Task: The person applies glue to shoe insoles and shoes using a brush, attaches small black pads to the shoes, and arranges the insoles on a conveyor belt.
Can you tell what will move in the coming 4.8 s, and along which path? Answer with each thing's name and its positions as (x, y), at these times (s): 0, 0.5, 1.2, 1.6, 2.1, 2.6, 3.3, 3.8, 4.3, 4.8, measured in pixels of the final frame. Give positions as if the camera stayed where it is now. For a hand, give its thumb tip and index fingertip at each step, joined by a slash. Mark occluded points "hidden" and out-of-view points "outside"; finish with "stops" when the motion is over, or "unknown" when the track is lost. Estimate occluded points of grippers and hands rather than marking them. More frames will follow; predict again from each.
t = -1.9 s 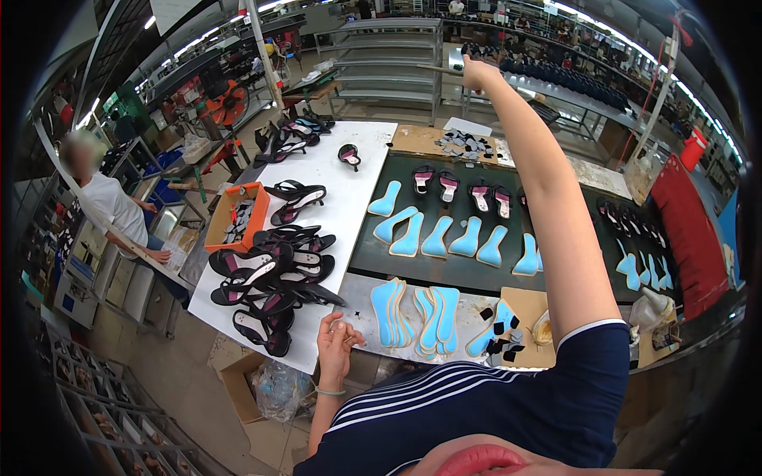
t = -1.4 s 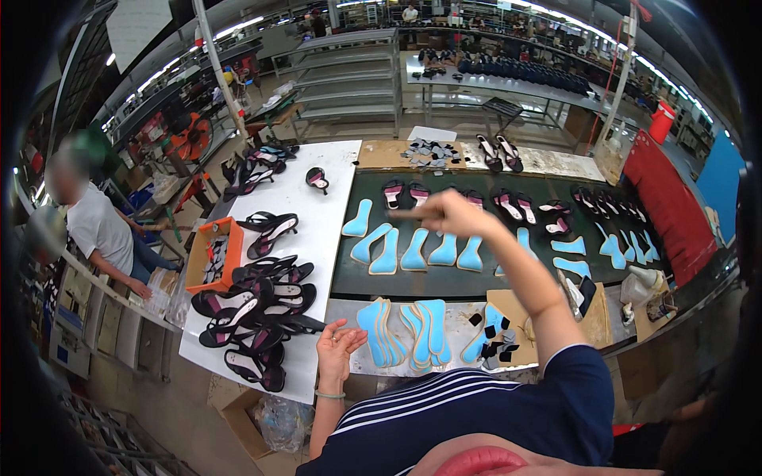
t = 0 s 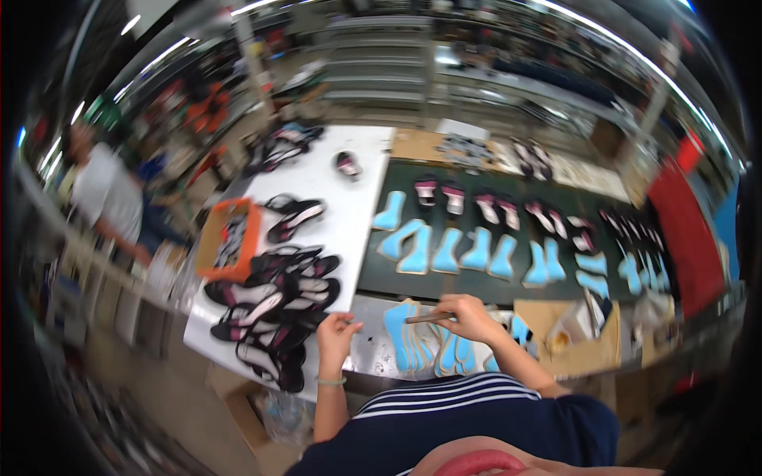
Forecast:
long wooden-handled glue brush: (433, 317) (432, 302) (476, 261) (498, 238) (507, 237) (499, 238) (499, 238) (498, 243) (551, 233) (455, 199)
left hand: (363, 325)/(354, 320) (362, 312)/(364, 311) (376, 288)/(376, 269) (373, 270)/(373, 254) (382, 270)/(382, 260) (386, 275)/(386, 264) (385, 273)/(388, 264) (382, 268)/(382, 277) (368, 274)/(368, 287) (384, 274)/(372, 288)
right hand: (438, 324)/(437, 319) (431, 309)/(434, 304) (468, 174)/(458, 149) (489, 215)/(481, 209) (503, 216)/(488, 217) (490, 219)/(475, 222) (490, 220)/(476, 224) (489, 224)/(475, 229) (639, 304)/(600, 269) (470, 137)/(467, 162)

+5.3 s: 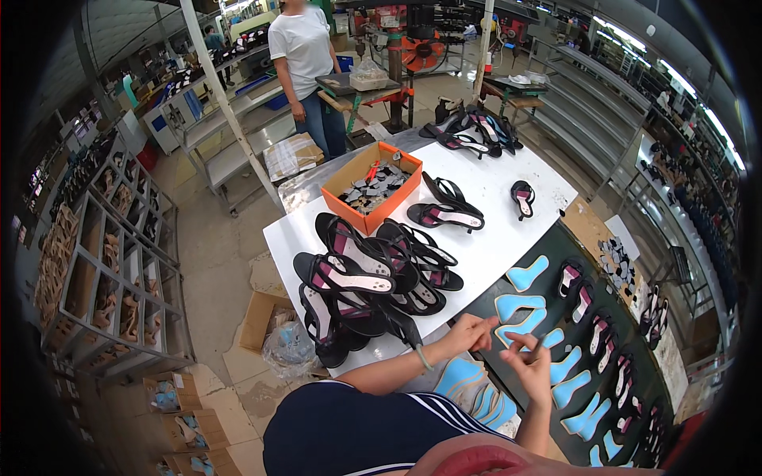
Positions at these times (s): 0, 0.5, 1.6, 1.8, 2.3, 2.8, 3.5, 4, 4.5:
long wooden-handled glue brush: (536, 351) (524, 353) (489, 377) (511, 389) (512, 401) (542, 438) outside (583, 457) outside
left hand: (493, 317)/(479, 347) (489, 323)/(493, 356) (469, 299)/(457, 316) (484, 321)/(473, 332) (498, 389)/(505, 389) (497, 390)/(492, 399) (505, 291)/(498, 286) (494, 218)/(480, 211) (447, 232)/(443, 229)
right hand: (505, 351)/(509, 341) (492, 355)/(497, 346) (481, 381)/(494, 381) (501, 391)/(508, 388) (504, 404)/(508, 400) (537, 427)/(538, 432) outside/(595, 474) (588, 452)/(588, 444) outside

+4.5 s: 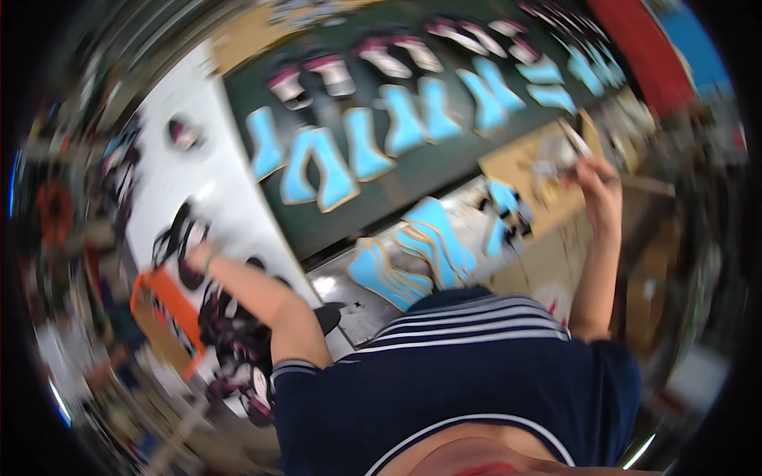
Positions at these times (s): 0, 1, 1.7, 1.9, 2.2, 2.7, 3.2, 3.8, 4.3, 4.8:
long wooden-handled glue brush: (589, 167) (597, 179) (613, 223) (573, 233) (536, 240) (508, 233) (510, 227) (513, 228) (516, 228) (533, 189)
black heeled sandal with pink and white footbed: (193, 248) (413, 223) (460, 206) (479, 220) (467, 225) (449, 221) (446, 221) (451, 220) (469, 236) (463, 233)
left hand: (204, 244)/(202, 247) (375, 224)/(395, 199) (417, 206)/(422, 172) (433, 214)/(451, 180) (423, 222)/(435, 187) (405, 222)/(416, 184) (399, 224)/(415, 182) (401, 220)/(429, 178) (419, 228)/(444, 189) (417, 223)/(438, 187)
right hand: (581, 170)/(576, 163) (570, 175)/(567, 176) (609, 221)/(600, 214) (554, 233)/(547, 224) (509, 234)/(507, 223) (486, 218)/(488, 208) (483, 216)/(483, 206) (483, 220)/(483, 209) (478, 222)/(477, 210) (490, 205)/(485, 194)

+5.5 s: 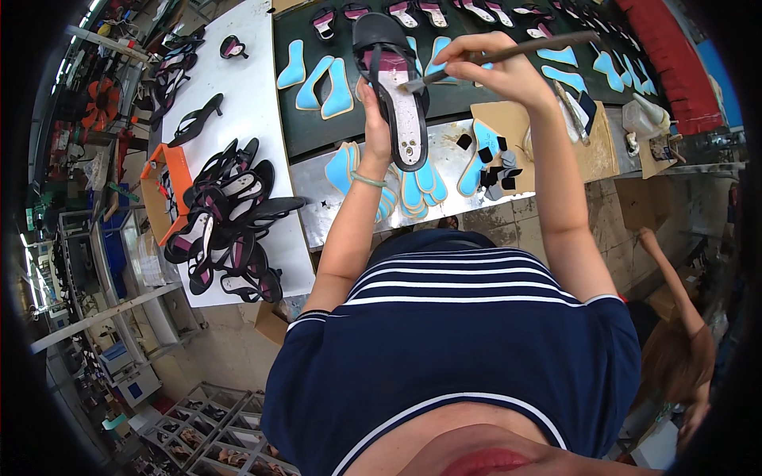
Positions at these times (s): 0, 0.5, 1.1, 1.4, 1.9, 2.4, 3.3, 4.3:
long wooden-handled glue brush: (498, 55) (445, 112) (430, 115) (424, 117) (413, 119) (407, 138) (436, 154) (582, 158)
black heeled sandal with pink and white footbed: (393, 92) (388, 88) (377, 86) (372, 86) (359, 81) (345, 74) (346, 92) (356, 101)
left hand: (362, 86)/(386, 71) (353, 82)/(389, 65) (346, 86)/(377, 66) (342, 89)/(371, 65) (337, 95)/(355, 72) (338, 102)/(333, 79) (338, 116)/(321, 89) (328, 108)/(349, 83)
right hand: (447, 74)/(439, 68) (408, 89)/(404, 77) (398, 88)/(398, 77) (394, 90)/(397, 78) (384, 87)/(387, 76) (371, 98)/(379, 88) (396, 114)/(403, 116) (556, 141)/(550, 135)

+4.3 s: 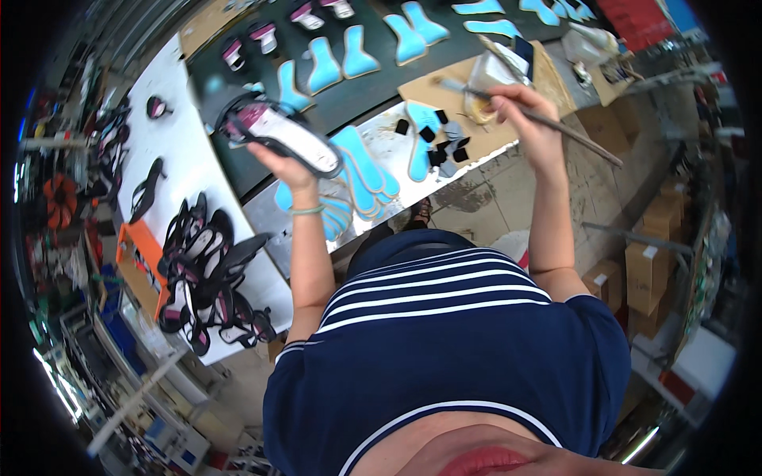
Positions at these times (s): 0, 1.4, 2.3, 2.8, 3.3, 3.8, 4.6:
long wooden-handled glue brush: (527, 114) (533, 114) (436, 105) (431, 80) (422, 97) (409, 131) (417, 151)
black heeled sandal with pink and white footbed: (275, 129) (330, 110) (343, 116) (340, 120) (323, 115) (304, 115) (298, 117)
left hand: (249, 147)/(263, 113) (283, 115)/(319, 90) (291, 117)/(334, 90) (289, 119)/(335, 94) (275, 122)/(318, 94) (259, 122)/(291, 91) (248, 124)/(281, 91)
right hand: (493, 105)/(485, 99) (548, 116)/(528, 105) (389, 102)/(382, 90) (389, 90)/(380, 88) (379, 106)/(369, 105) (366, 134)/(358, 130) (374, 168)/(366, 161)

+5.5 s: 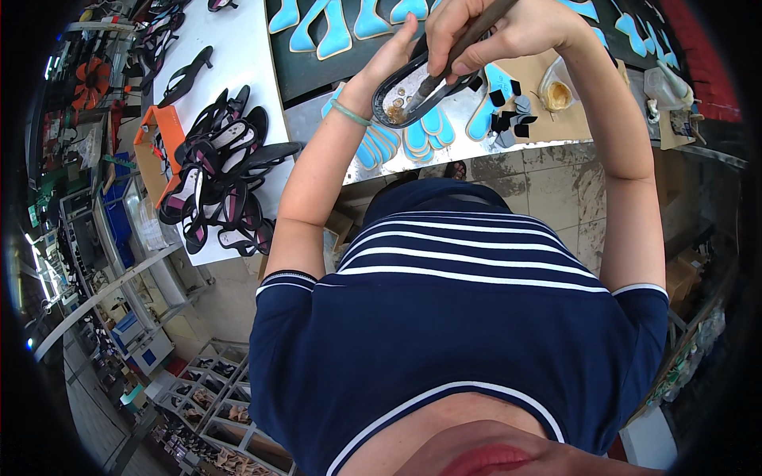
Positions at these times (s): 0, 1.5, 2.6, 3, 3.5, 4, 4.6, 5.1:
long wooden-handled glue brush: (464, 48) (543, 63) (454, 98) (464, 112) (468, 100) (420, 98) (474, 95) (523, 16)
black heeled sandal with pink and white footbed: (425, 81) (440, 99) (338, 23) (327, 26) (329, 29) (326, 28) (323, 32) (325, 39)
left hand: (418, 19)/(451, 35) (427, 38)/(468, 69) (328, 50)/(315, 18) (313, 54)/(301, 23) (317, 56)/(303, 27) (322, 61)/(303, 33) (309, 58)/(300, 28) (296, 54)/(313, 25)
right hand: (461, 73)/(438, 72) (535, 86)/(521, 87) (422, 67)/(422, 49) (427, 79)/(431, 66) (432, 71)/(431, 58) (385, 67)/(390, 52) (420, 70)/(420, 61) (474, 15)/(476, 35)

